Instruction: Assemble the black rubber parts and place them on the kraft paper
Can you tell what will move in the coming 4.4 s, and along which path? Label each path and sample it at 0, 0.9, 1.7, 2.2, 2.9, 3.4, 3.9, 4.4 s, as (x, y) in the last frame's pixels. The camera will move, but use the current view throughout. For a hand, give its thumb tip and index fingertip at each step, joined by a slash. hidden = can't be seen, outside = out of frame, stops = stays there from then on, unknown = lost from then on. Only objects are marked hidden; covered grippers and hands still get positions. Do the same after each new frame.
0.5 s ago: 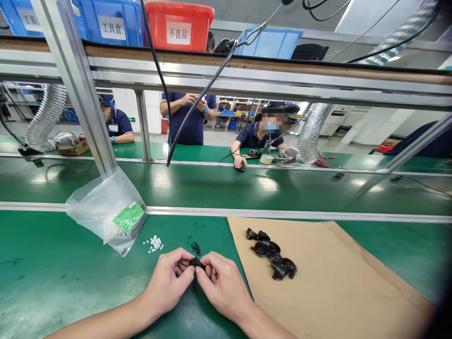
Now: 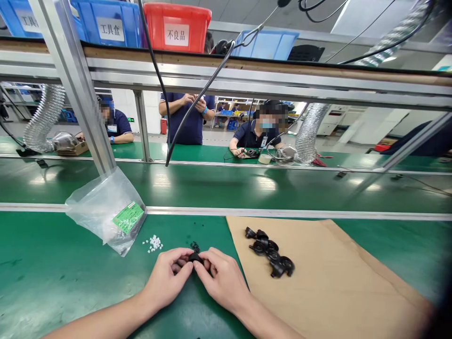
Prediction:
black rubber elbow part: (195, 258) (219, 246) (242, 236) stops
left hand: (193, 263)/(197, 256) (181, 263)/(187, 254) (160, 242)/(161, 251) (166, 241)/(168, 250) (166, 243)/(168, 247) (172, 241)/(177, 248) (198, 261)/(194, 270) (199, 263)/(193, 273)
right hand: (198, 262)/(198, 264) (223, 249)/(223, 252) (209, 261)/(201, 252) (210, 261)/(203, 259) (212, 262)/(210, 268) (212, 262)/(209, 267) (201, 265)/(200, 271) (199, 265)/(196, 271)

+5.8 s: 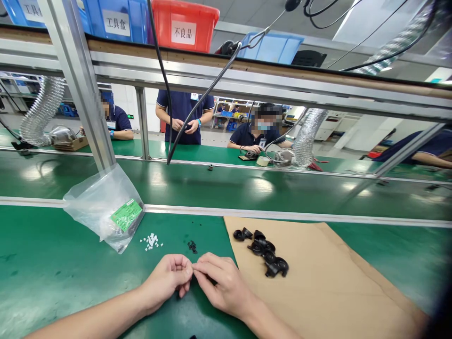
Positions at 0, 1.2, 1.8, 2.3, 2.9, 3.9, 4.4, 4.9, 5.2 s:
black rubber elbow part: hidden (189, 268) (188, 270) (189, 264) (191, 264) (194, 262) (219, 254) (240, 247) (253, 249)
left hand: (199, 267)/(190, 277) (196, 278)/(196, 252) (192, 279)/(196, 253) (194, 274)/(194, 249) (189, 267)/(192, 251) (192, 267)/(193, 254) unknown
right hand: (199, 271)/(189, 272) (198, 272)/(193, 276) (197, 270)/(194, 281) (197, 267)/(194, 268) (196, 269)/(194, 272) (197, 266)/(198, 275) unknown

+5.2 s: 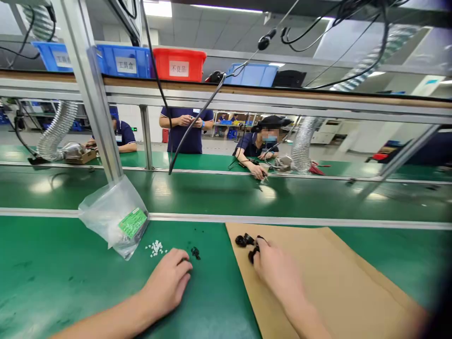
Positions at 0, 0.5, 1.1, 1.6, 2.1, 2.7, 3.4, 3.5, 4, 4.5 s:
tiny white plastic insert: hidden hidden hidden (196, 272) (196, 271) (191, 266) (191, 269) (191, 269) (193, 269) (210, 254)
left hand: (183, 271)/(191, 270) (163, 247)/(163, 251) (180, 264)/(183, 275) (196, 265)/(193, 280) (197, 267)/(194, 281) (194, 262)/(191, 278) (193, 261)/(191, 276) (193, 262)/(191, 278) (195, 264)/(191, 281) outside
right hand: (260, 251)/(254, 246) (209, 267)/(201, 260) (210, 270)/(208, 275) (202, 269)/(201, 276) (200, 271)/(197, 277) (199, 280)/(186, 268) (198, 282)/(185, 270) (198, 283)/(185, 270) (199, 280)/(189, 279) (212, 256)/(209, 262)

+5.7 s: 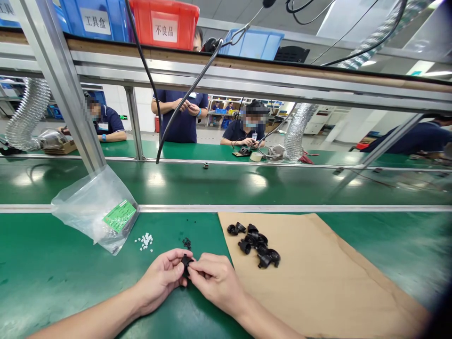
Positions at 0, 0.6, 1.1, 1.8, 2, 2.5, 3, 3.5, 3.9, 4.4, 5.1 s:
black rubber elbow part: (186, 266) (187, 267) (188, 265) (186, 262) (186, 262) (185, 262) (186, 258) (215, 238) (225, 238) (236, 238) (236, 238)
left hand: (188, 266)/(192, 255) (190, 268)/(193, 257) (188, 261)/(192, 255) (186, 267)/(185, 266) (185, 269)/(183, 270) (185, 269)/(181, 272) (187, 263)/(189, 259) (171, 263)/(181, 256) (143, 247)/(150, 253) (173, 264)/(177, 274) (189, 260)/(185, 273)
right hand: (193, 266)/(196, 286) (192, 267)/(192, 286) (192, 263)/(188, 263) (190, 268)/(191, 269) (190, 269)/(192, 270) (190, 268)/(191, 272) (190, 260)/(189, 264) (222, 242)/(219, 243) (222, 245)/(215, 238) (201, 257)/(194, 253) (200, 258)/(199, 263)

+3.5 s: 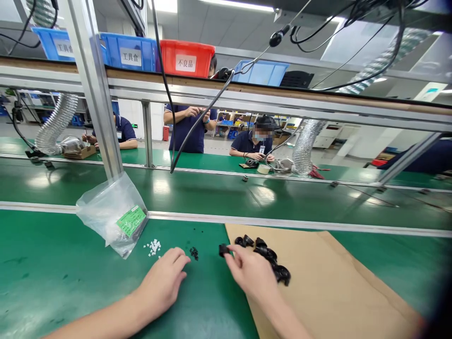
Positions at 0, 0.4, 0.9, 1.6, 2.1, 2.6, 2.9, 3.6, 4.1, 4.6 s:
black rubber elbow part: (224, 250) (233, 250) (245, 252) stops
left hand: (179, 271)/(189, 265) (152, 252)/(158, 260) (180, 273)/(183, 284) (198, 269)/(193, 282) (198, 272)/(193, 285) stops
right hand: (230, 255)/(227, 256) (230, 257)/(222, 250) (208, 268)/(201, 263) (208, 269)/(207, 275) (200, 277)/(199, 283) (202, 277)/(200, 284) (201, 278)/(198, 284) (200, 283)/(194, 284) (200, 282)/(192, 279) (200, 285)/(189, 284)

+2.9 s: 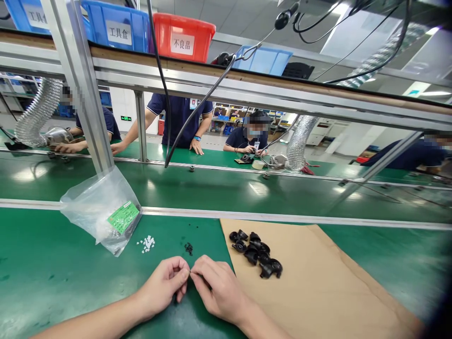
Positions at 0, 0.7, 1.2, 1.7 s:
right hand: (196, 274)/(193, 280) (195, 279)/(188, 280) (195, 278)/(186, 275) (195, 281)/(184, 281)

